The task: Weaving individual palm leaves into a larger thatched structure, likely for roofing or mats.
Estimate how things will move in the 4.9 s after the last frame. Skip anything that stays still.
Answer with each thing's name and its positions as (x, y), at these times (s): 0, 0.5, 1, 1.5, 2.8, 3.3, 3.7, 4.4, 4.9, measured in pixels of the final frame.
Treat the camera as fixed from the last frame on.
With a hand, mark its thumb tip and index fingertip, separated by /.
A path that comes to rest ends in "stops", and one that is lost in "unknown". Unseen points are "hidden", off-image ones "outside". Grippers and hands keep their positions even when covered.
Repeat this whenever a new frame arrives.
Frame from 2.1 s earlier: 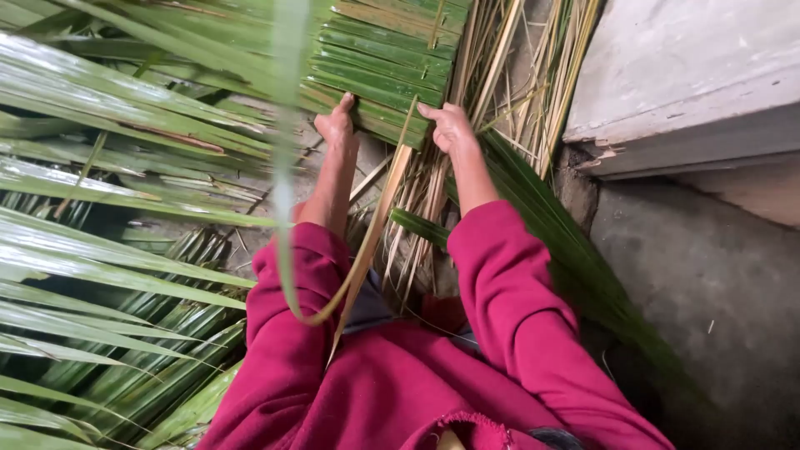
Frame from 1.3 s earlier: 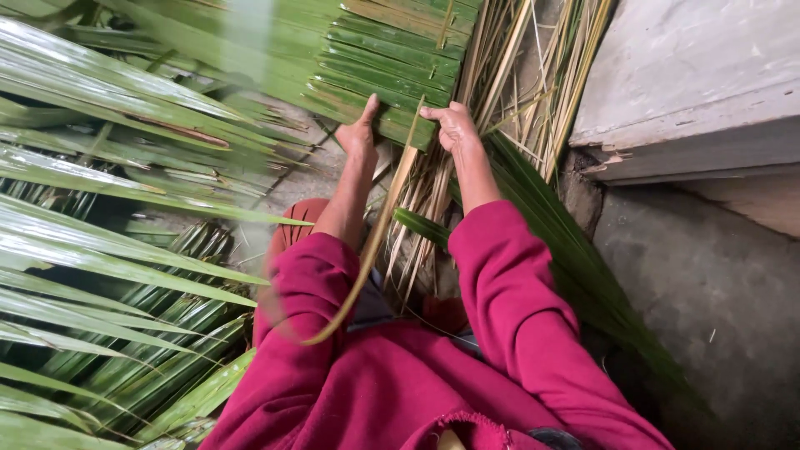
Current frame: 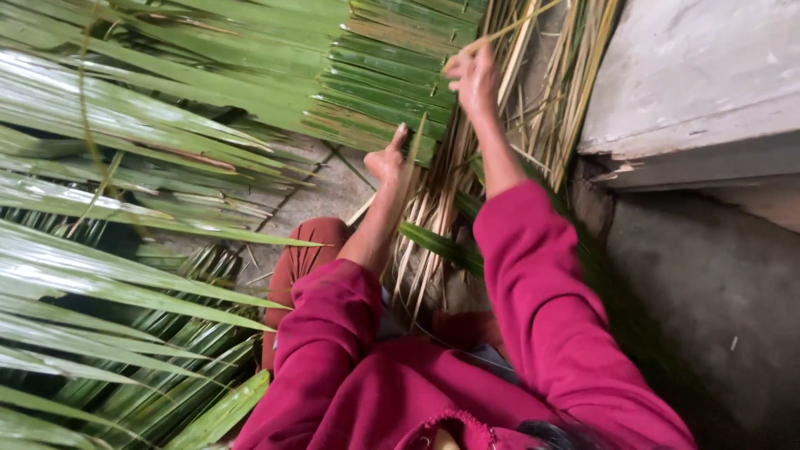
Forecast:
woven palm thatch panel: (381, 75) (382, 79) (388, 77) (395, 74) (383, 79) (387, 81) (390, 84) (398, 75) (393, 68)
long thin binding strip: (506, 30) (514, 85) (669, 184) (709, 175) (458, 435) (538, 387) (417, 361) (286, 260) (291, 237)
left hand: (402, 129)/(398, 145) (398, 131)/(390, 154) (415, 127)/(403, 149) (413, 133)/(403, 154) (409, 130)/(399, 150) (407, 132)/(400, 150) (407, 133)/(401, 147) (416, 122)/(404, 138) (412, 110)/(401, 128)
right hand: (476, 46)/(463, 49) (438, 110)/(438, 117) (482, 108)/(485, 112) (477, 88)/(475, 90) (438, 113)/(437, 118) (431, 121)/(433, 123) (428, 130)/(431, 128) (451, 132)/(450, 123) (465, 153)/(467, 142)

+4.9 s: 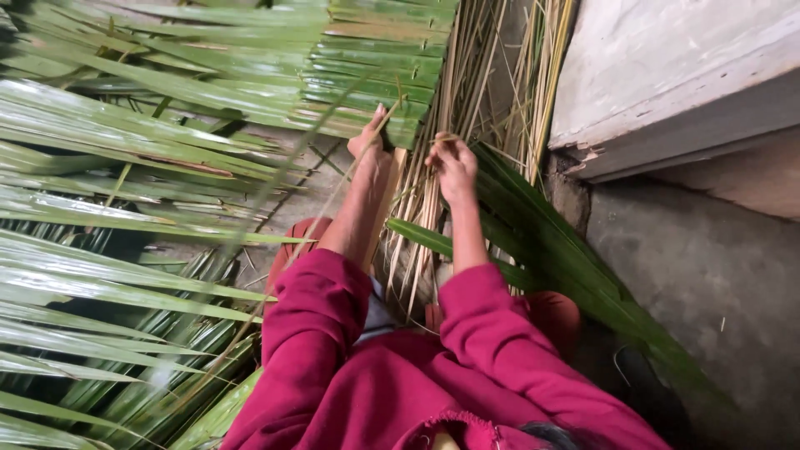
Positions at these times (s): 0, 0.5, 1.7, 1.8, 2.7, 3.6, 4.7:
woven palm thatch panel: (365, 65) (361, 65) (355, 81) stops
long thin binding strip: (256, 212) (255, 391) (329, 372) (325, 372) (343, 265) (404, 65) (409, 60)
left hand: (385, 104)/(377, 123) (381, 107)/(372, 125) (380, 130)/(375, 149) (376, 129)/(376, 148) (385, 145)/(385, 119) (375, 153)/(380, 122) (380, 151)/(383, 121)
right hand: (437, 142)/(439, 132) (413, 140)/(423, 127) (394, 141)/(396, 142) (388, 148)/(390, 147) (386, 155)/(384, 156) (414, 92)/(407, 99) (407, 102)/(400, 100)

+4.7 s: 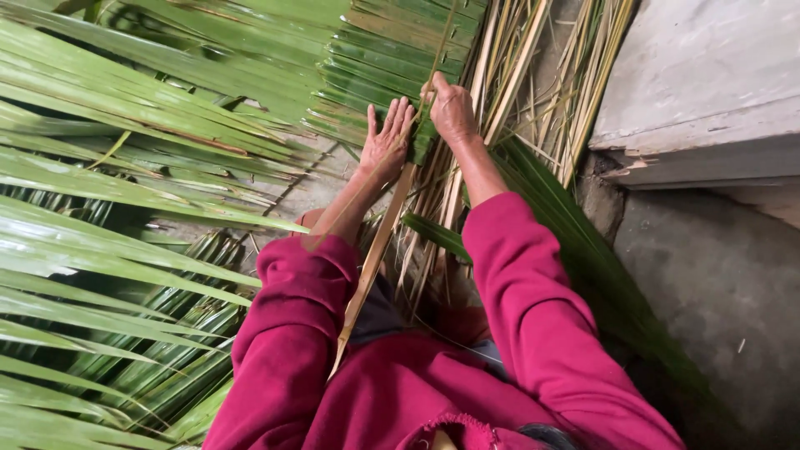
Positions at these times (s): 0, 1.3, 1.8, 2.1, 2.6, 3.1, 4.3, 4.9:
woven palm thatch panel: (385, 63) (391, 65) (403, 55) (405, 58) (400, 56) stops
long thin binding strip: (444, 44) (432, 57) (439, 46) (442, 50) (440, 51) (441, 55) (442, 56) (456, 60)
right hand: (437, 90)/(429, 87) (402, 152)/(416, 134) (406, 148)/(417, 144) (402, 152)/(414, 151) (398, 154)/(406, 153) (402, 154)/(409, 153) (415, 147)/(416, 143) (407, 152)/(413, 150)

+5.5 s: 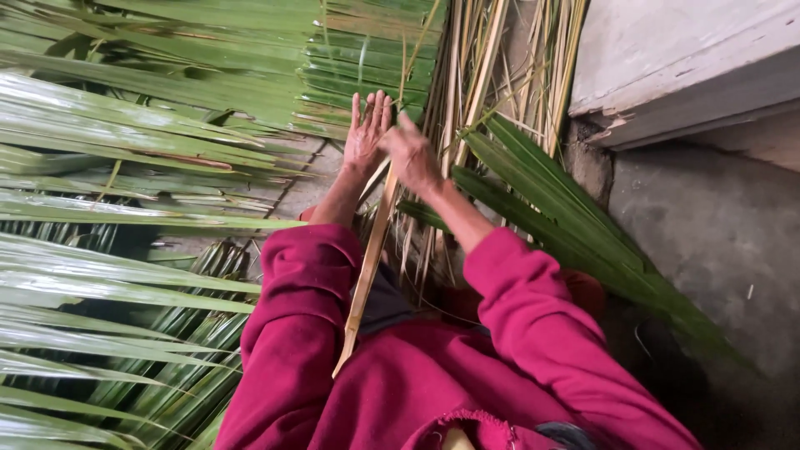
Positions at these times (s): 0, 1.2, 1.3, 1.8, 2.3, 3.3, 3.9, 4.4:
long thin binding strip: (415, 53) (414, 54) (348, 233) (419, 344) (334, 98) (261, 259) (377, 173) (351, 163)
right hand: (380, 145)/(388, 144) (366, 162)/(366, 132) (383, 144)/(381, 138) (387, 139)/(388, 127) (384, 139)/(389, 138) (381, 142)/(382, 146) (375, 139)/(376, 148) (373, 177)/(368, 177)

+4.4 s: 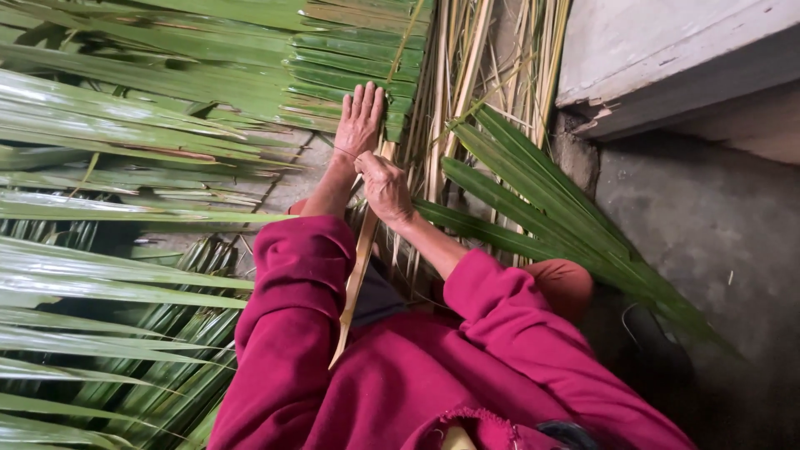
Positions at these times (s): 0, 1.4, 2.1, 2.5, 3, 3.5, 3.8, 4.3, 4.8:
woven palm thatch panel: (348, 53) (342, 68) (331, 79) stops
long thin binding strip: (344, 154) (313, 205) stops
pair of long green palm leaves: (548, 222) (548, 222) (548, 216) (544, 223) (510, 205) (488, 196) (522, 213) (541, 196) (438, 173)
left hand: (372, 121)/(378, 89) (357, 127)/(363, 95) (409, 192)/(409, 190) (423, 195)/(423, 196) (447, 169)/(435, 158) (433, 154)/(434, 155) (437, 160)/(438, 171) (431, 160)/(432, 174) (324, 140)/(318, 150)
right hand: (366, 167)/(361, 167) (458, 187)/(468, 150) (489, 174)/(499, 150) (484, 194)/(497, 170) (467, 191)/(474, 171) (442, 144)/(440, 123) (438, 160)/(433, 142) (428, 159)/(424, 144) (396, 143)/(403, 148)

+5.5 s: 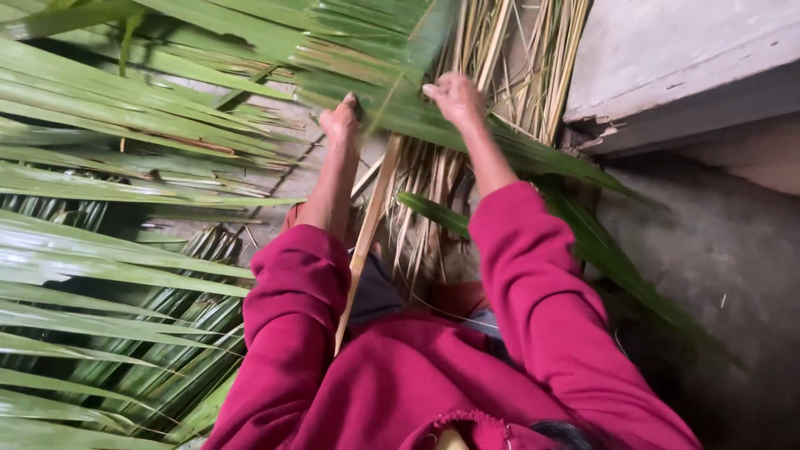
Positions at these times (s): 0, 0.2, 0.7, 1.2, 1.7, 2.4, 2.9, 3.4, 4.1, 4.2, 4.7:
pair of long green palm leaves: (456, 129) (460, 129) (451, 132) (452, 135) (456, 137) (422, 106) (367, 85) (350, 103) (338, 95) stops
left hand: (349, 97)/(352, 108) (337, 98)/(343, 108) (340, 89)/(328, 103) (345, 92)/(333, 106) (384, 108)/(385, 130) (398, 98)/(393, 115) (379, 87)/(360, 88) (342, 88)/(332, 108) (346, 99)/(334, 110) (342, 104)/(333, 115) (344, 95)/(336, 109)
right hand: (428, 87)/(437, 94) (451, 95)/(453, 88) (422, 116)/(444, 121) (408, 113)/(424, 124) (404, 105)/(424, 116) (411, 83)/(420, 96) (411, 91)/(419, 93) (410, 95)/(427, 100) (406, 97)/(416, 95) (409, 98)/(424, 97) (406, 103)/(422, 99)

